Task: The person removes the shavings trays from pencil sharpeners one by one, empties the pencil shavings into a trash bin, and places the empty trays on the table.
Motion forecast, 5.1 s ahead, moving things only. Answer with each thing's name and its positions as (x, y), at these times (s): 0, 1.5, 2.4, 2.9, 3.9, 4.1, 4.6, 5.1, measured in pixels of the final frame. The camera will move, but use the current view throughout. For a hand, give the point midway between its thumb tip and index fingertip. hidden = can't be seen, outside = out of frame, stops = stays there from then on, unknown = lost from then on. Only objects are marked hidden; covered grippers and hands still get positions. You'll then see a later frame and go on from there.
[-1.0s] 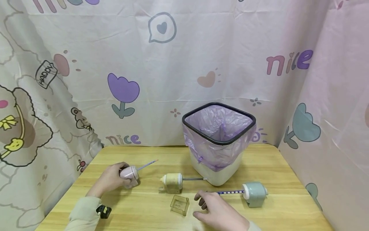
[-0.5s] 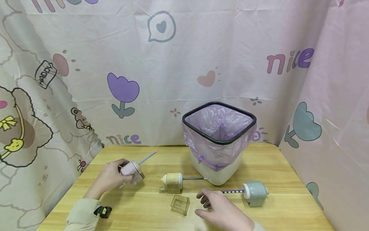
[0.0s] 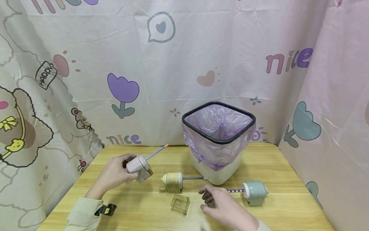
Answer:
pink pencil sharpener with a blue pencil in it: (138, 168) (176, 174) (188, 183) (188, 185) (185, 184) (183, 183) (178, 180) (169, 177)
clear smoky-brown shavings tray: (146, 173) (185, 183) (198, 192) (199, 193) (200, 191) (200, 190) stops
left hand: (133, 168) (172, 175) (186, 185) (187, 187) (183, 187) (180, 186) (174, 182) (166, 178)
right hand: (195, 204) (195, 192) (192, 189) (192, 191) (196, 192) (197, 191) stops

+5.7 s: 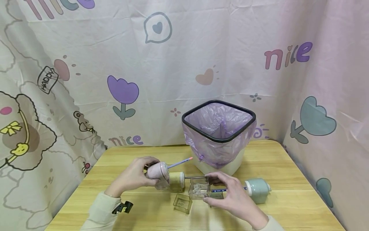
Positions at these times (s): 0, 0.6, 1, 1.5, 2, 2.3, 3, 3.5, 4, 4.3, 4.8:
pink pencil sharpener with a blue pencil in it: (159, 174) (146, 171) (139, 171) (133, 173) (133, 174) (133, 175) stops
clear smoky-brown shavings tray: (199, 188) (200, 188) (203, 184) (206, 183) (210, 180) (212, 178) (230, 159) (240, 142) (242, 123) (237, 116) (230, 113)
left hand: (156, 175) (142, 172) (135, 174) (128, 176) (127, 176) (127, 173) (155, 140) (178, 128) (184, 123) (184, 121) (185, 120)
right hand: (201, 190) (202, 190) (206, 186) (209, 185) (212, 183) (215, 181) (234, 162) (245, 146) (247, 124) (240, 117) (233, 113)

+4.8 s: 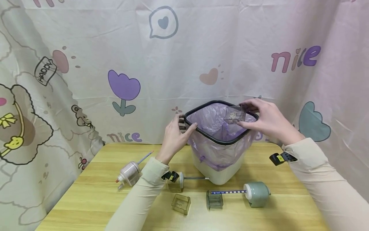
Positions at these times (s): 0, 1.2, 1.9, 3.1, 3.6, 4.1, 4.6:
clear smoky-brown shavings tray: (235, 115) (230, 117) (227, 119) (231, 122) (235, 121) (234, 121) (230, 126)
left hand: (187, 120) (187, 120) (187, 120) (187, 121) (185, 122) (182, 130) (176, 137)
right hand: (237, 115) (227, 116) (224, 115) (230, 118) (232, 121) (232, 121) (232, 126)

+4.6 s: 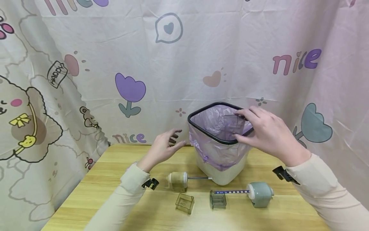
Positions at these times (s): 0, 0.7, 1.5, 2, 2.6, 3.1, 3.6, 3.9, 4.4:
clear smoky-brown shavings tray: (232, 125) (221, 131) (193, 158) (178, 171) (164, 185) (155, 192) (153, 195) (152, 194) (150, 194)
left hand: (180, 137) (169, 145) (152, 151) (141, 158) (134, 164) (133, 166) (133, 168) stops
right hand: (234, 126) (223, 135) (195, 160) (179, 174) (163, 188) (154, 197) (152, 199) (151, 198) (149, 199)

